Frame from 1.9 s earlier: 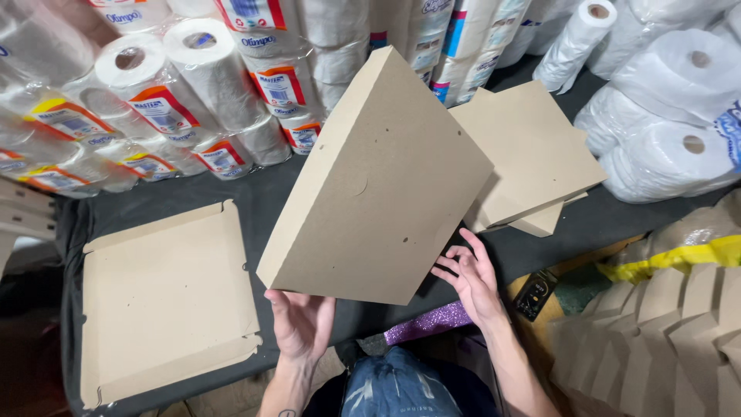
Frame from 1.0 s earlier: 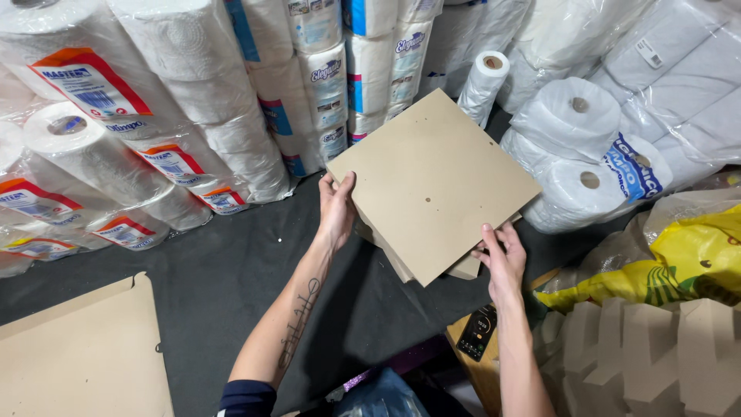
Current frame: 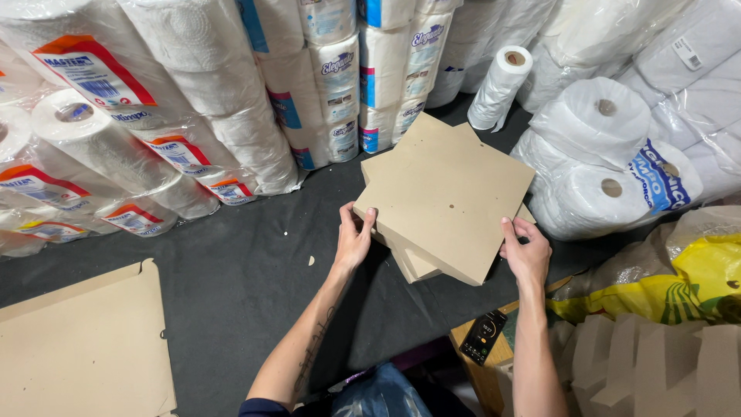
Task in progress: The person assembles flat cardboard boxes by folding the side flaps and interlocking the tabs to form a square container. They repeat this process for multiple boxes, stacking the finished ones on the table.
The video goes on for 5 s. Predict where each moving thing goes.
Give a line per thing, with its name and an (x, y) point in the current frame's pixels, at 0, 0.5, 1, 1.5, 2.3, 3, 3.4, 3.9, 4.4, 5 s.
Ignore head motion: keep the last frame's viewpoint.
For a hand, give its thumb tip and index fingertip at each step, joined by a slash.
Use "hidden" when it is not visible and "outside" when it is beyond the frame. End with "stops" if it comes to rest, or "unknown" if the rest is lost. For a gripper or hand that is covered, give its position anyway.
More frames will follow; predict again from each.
brown cardboard box: (81, 347) (81, 347) (81, 347) (66, 387) (77, 338) (238, 312) (249, 300) (246, 300) (274, 300) (266, 288)
left hand: (373, 207)/(362, 205) (316, 306)/(299, 291) outside outside outside (251, 403)/(246, 399) (287, 377)/(281, 380) (284, 379)/(279, 383) outside/(216, 386) (252, 391)/(247, 387)
right hand: (503, 220)/(516, 222) (367, 283)/(369, 279) (162, 394)/(161, 362) (117, 376)/(140, 356) (91, 359)/(96, 341) (312, 335)/(304, 338) (311, 381)/(312, 377) (304, 379)/(307, 379) (355, 333)/(355, 329) (260, 410)/(269, 408)

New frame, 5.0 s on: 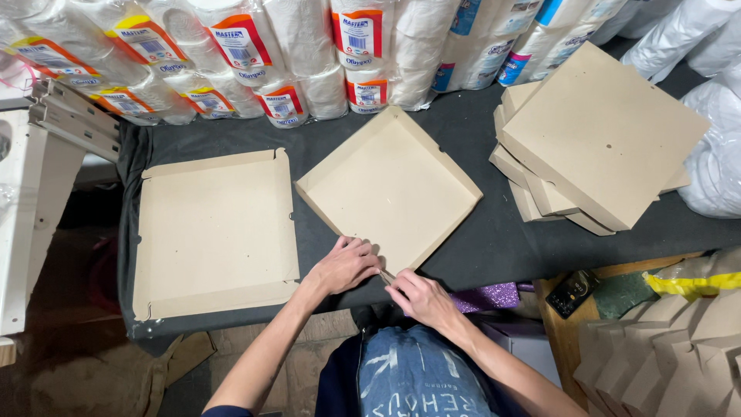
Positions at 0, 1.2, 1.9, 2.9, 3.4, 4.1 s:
brown cardboard box: (389, 192) (407, 197) (391, 197) (401, 200) (395, 196) (391, 193)
left hand: (382, 273)/(373, 271) (369, 264)/(358, 256) (408, 276)/(400, 274) (370, 267)/(365, 258) (388, 266)/(378, 267) (391, 270)/(386, 272)
right hand: (389, 290)/(395, 291) (390, 290)/(387, 278) (415, 287)/(422, 288) (395, 292)/(397, 278) (398, 295)/(402, 295) (406, 282)/(412, 284)

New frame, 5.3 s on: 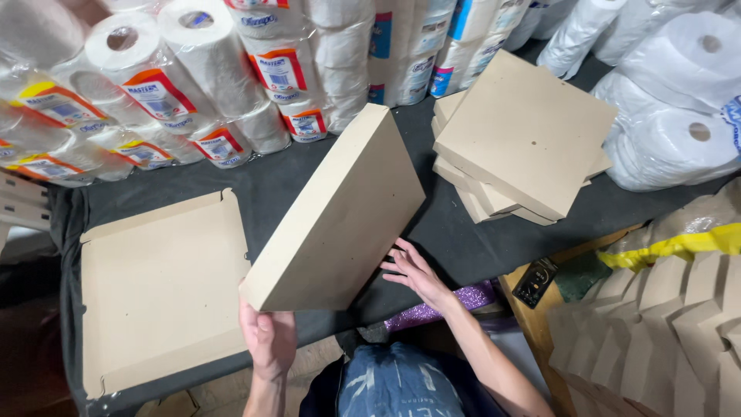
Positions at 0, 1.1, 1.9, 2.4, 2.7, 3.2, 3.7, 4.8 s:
brown cardboard box: (338, 220) (547, 116) (504, 137) stops
brown cardboard box: (166, 292) (166, 292) (166, 292) (137, 304) (127, 306) (153, 246) (294, 246) (322, 230)
left hand: (263, 321)/(262, 272) (453, 63)/(443, 66) (275, 305)/(246, 295) (253, 333)/(224, 324) (248, 336)/(217, 329) (186, 353)/(158, 343) (316, 311)/(317, 301) (330, 337)/(334, 291)
right hand: (397, 255)/(393, 238) (591, 154)/(583, 166) (339, 291)/(334, 275) (227, 296)/(237, 266) (214, 276)/(227, 265) (260, 257)/(255, 234) (380, 251)/(369, 254) (409, 288)/(413, 288)

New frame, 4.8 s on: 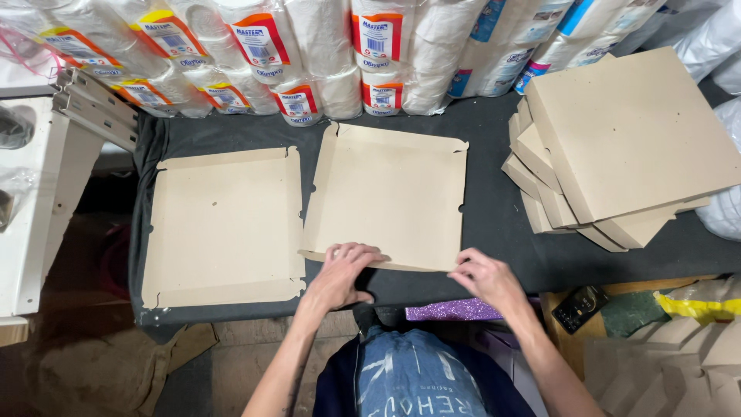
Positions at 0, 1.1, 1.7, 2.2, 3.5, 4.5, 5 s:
brown cardboard box: (387, 198) (388, 193) (388, 195) (386, 196) (369, 198) (372, 200) (376, 198)
left hand: (371, 303)/(382, 261) (429, 247)/(425, 253) (428, 267)/(423, 258) (315, 262)/(327, 249) (410, 256)/(401, 264) (353, 303)/(375, 258) (337, 271)/(332, 263)
right hand: (455, 275)/(458, 277) (460, 256)/(455, 256) (459, 253)/(460, 251) (369, 286)/(360, 280) (435, 267)/(438, 266) (447, 252)/(450, 250) (341, 295)/(342, 278)

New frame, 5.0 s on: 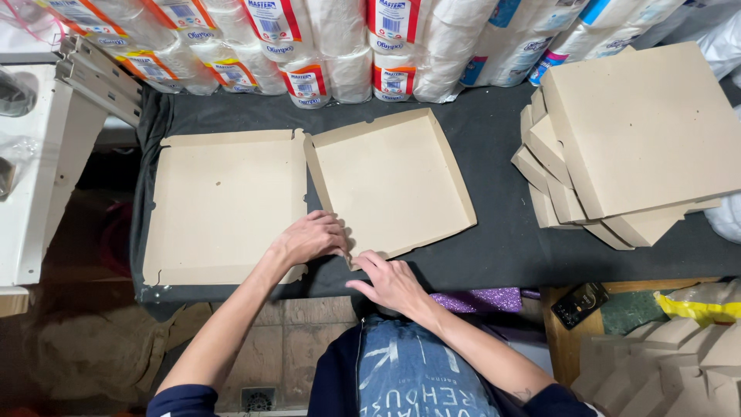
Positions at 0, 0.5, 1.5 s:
brown cardboard box: (391, 185) (397, 179) (375, 186)
left hand: (346, 258)/(341, 250) (385, 246)/(375, 245) (415, 263)/(415, 250)
right hand: (351, 281)/(352, 265) (389, 272)/(393, 273) (433, 254)/(440, 254)

